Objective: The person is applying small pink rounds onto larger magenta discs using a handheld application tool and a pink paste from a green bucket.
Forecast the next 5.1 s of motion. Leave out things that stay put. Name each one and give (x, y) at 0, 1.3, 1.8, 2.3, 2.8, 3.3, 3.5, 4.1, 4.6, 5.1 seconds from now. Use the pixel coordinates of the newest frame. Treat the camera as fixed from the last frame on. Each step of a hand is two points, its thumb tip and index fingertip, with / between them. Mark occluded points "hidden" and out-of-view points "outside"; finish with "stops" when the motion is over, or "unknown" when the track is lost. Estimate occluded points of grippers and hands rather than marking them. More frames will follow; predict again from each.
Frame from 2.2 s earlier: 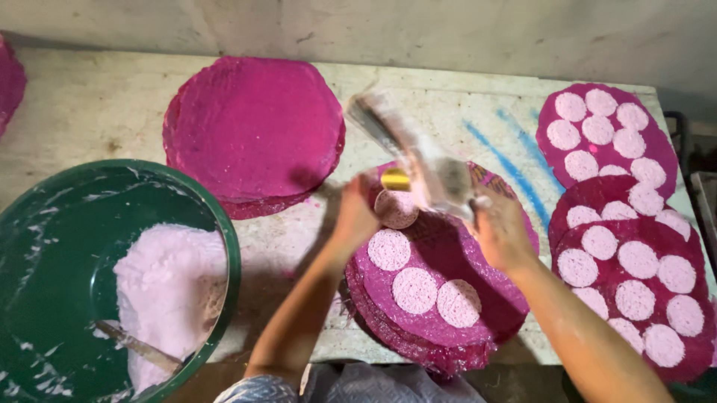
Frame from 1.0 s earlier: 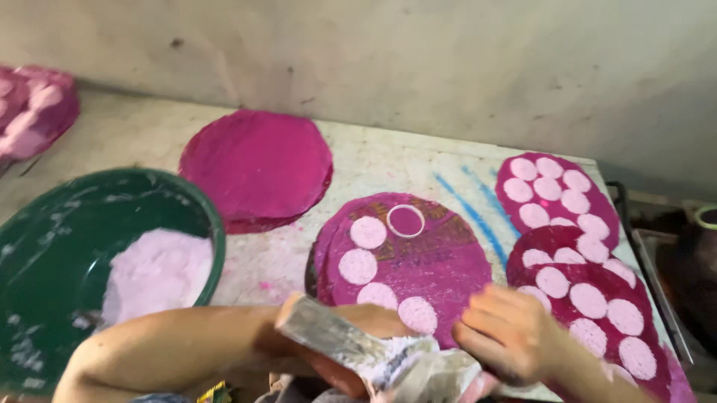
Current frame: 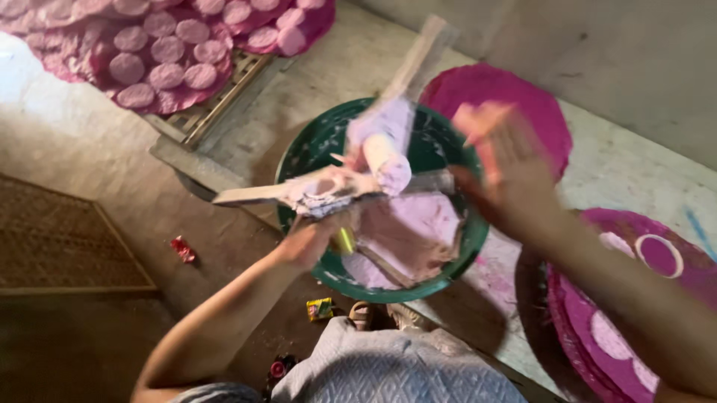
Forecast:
wooden-handled dough press with brass barrel: (353, 179) (328, 178) (367, 202) (367, 194) (349, 196) (339, 183) (353, 182) (328, 144) (341, 140) (337, 136)
paste-covered spatula: (383, 266) (418, 254) (382, 214) (371, 208) (386, 207) (390, 185) (360, 200) (365, 202) (377, 212) (427, 175)
left hand: (352, 219)/(358, 207) (337, 192)/(320, 153) (373, 225)/(376, 189) (371, 210)/(381, 187) (362, 216)/(363, 172) (344, 199)/(334, 146) (364, 198)/(368, 163) (332, 161)/(315, 120) (350, 152)/(304, 98) (343, 152)/(330, 112)
right hand: (453, 176)/(460, 141) (445, 261)/(423, 248) (395, 223)/(389, 211) (395, 217)/(392, 208) (444, 227)/(430, 216) (469, 214)/(449, 200) (387, 209)/(385, 195) (382, 228)/(380, 203) (396, 243)/(394, 224) (445, 210)/(431, 196)

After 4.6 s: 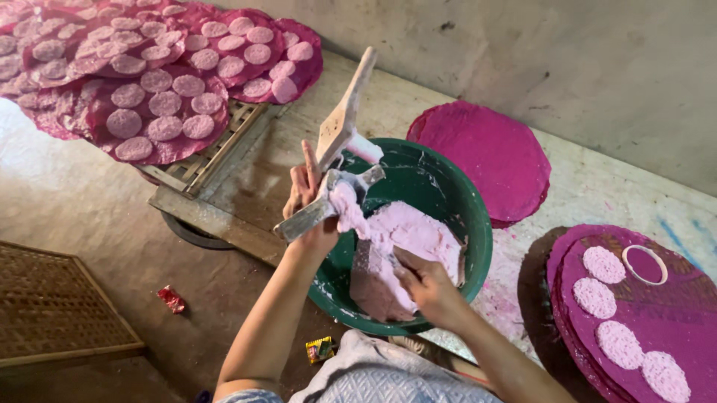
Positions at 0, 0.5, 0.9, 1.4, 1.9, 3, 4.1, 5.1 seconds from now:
wooden-handled dough press with brass barrel: (342, 179) (337, 175) (398, 212) (597, 358) (702, 379) outside outside outside
white ring mold: (644, 265) (644, 265) (644, 265) (644, 265) (644, 265) (644, 265) (644, 265) (604, 293)
paste-covered spatula: (379, 244) (425, 205) (398, 277) stops
stack of magenta discs with printed patch: (648, 317) (648, 317) (648, 317) (648, 317) (648, 317) (620, 361) (614, 358) (621, 343)
left hand: (350, 189)/(305, 143) (343, 190)/(329, 154) (397, 264)/(407, 245) (558, 379)/(566, 356) (692, 397)/(691, 361) (531, 346)/(525, 332) (548, 284)/(544, 275) (597, 296)/(591, 276)
right hand: (400, 272)/(396, 254) (445, 236)/(429, 224) (478, 239)/(447, 196) outside outside outside outside outside

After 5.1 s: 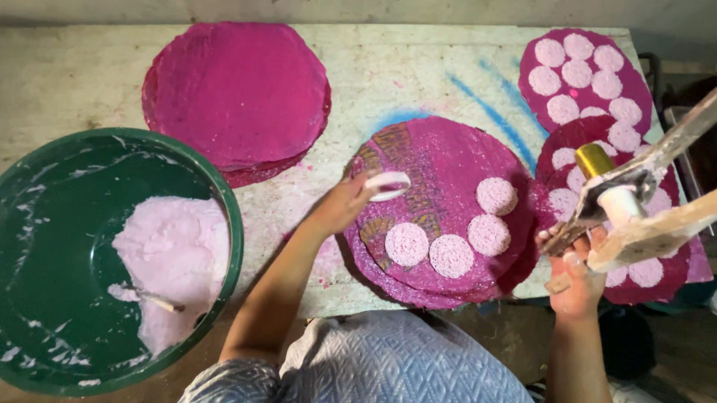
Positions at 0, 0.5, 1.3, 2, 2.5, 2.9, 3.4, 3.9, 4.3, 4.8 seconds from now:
wooden-handled dough press with brass barrel: (618, 201) (586, 202) (402, 185) (392, 183) (373, 176) (387, 172) (384, 172) (499, 187) (564, 206) (516, 214)
white ring mold: (388, 186) (386, 192) (369, 207) (369, 207) (369, 207) (369, 207) (369, 207) (385, 202) (438, 193) (434, 207)
left hand: (380, 194)/(378, 170) (371, 192)/(368, 171) (310, 143)/(323, 132) (302, 146)/(317, 139) (285, 125)/(299, 124) (306, 126)/(319, 125) (293, 109)/(324, 100) (386, 227)/(387, 171) (432, 224)/(439, 160) (449, 170)/(464, 135)
right hand: (569, 256)/(586, 226) (544, 262)/(562, 225) (461, 191)/(452, 232) (425, 183)/(449, 226) (405, 184)/(409, 208) (420, 178)/(436, 212) (424, 188)/(421, 200) (539, 240)/(495, 196) (604, 269)/(550, 219) (567, 251)/(514, 259)

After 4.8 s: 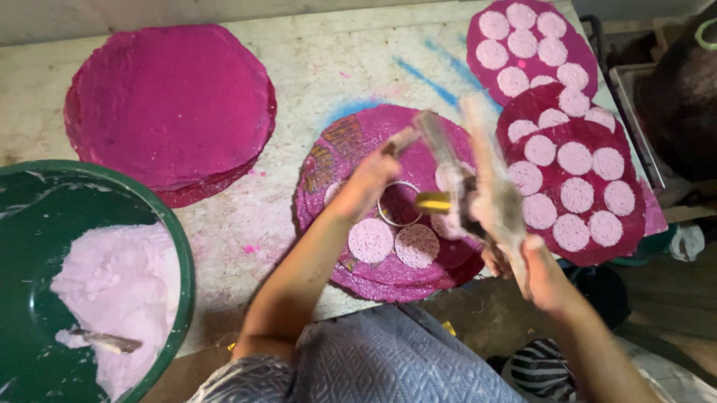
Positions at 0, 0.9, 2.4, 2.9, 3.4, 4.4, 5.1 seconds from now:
wooden-handled dough press with brass barrel: (479, 201) (423, 179) (460, 166) (577, 208) (560, 202) outside outside
white ring mold: (401, 204) (401, 204) (408, 202) (412, 184) (405, 151) stops
paste-covered spatula: (101, 339) (101, 339) (101, 339) (101, 339) (101, 339) (101, 339) (79, 322)
left hand: (405, 169)/(418, 127) (333, 130)/(349, 143) (394, 193)/(396, 158) (411, 215)/(413, 157) (451, 205)/(461, 126) outside/(76, 393) outside
right hand: (531, 235)/(483, 246) (457, 183)/(473, 210) (508, 203)/(476, 215) (598, 257)/(544, 243) (562, 254)/(534, 249) outside (88, 328)/(82, 317)

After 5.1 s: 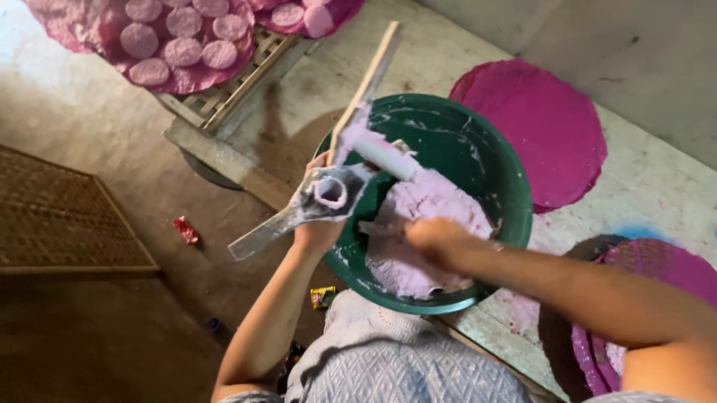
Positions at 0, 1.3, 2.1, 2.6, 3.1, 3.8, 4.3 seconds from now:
wooden-handled dough press with brass barrel: (339, 179) (414, 214) (376, 197) (393, 200) (363, 150) (364, 119) (673, 373)
paste-covered spatula: (392, 229) (436, 225) (449, 205) (419, 219) (403, 228) (424, 236) (474, 286)
left hand: (360, 184)/(336, 153) (422, 244)/(428, 199) (390, 217)/(390, 172) (400, 213)/(398, 170) (373, 164)/(350, 117) (379, 162)/(379, 134) (608, 391)/(630, 341)
right hand: (416, 244)/(410, 232) (462, 244)/(460, 235) (538, 249)/(518, 228) (453, 237)/(445, 225) (438, 255)/(424, 224) (453, 251)/(452, 205) outside

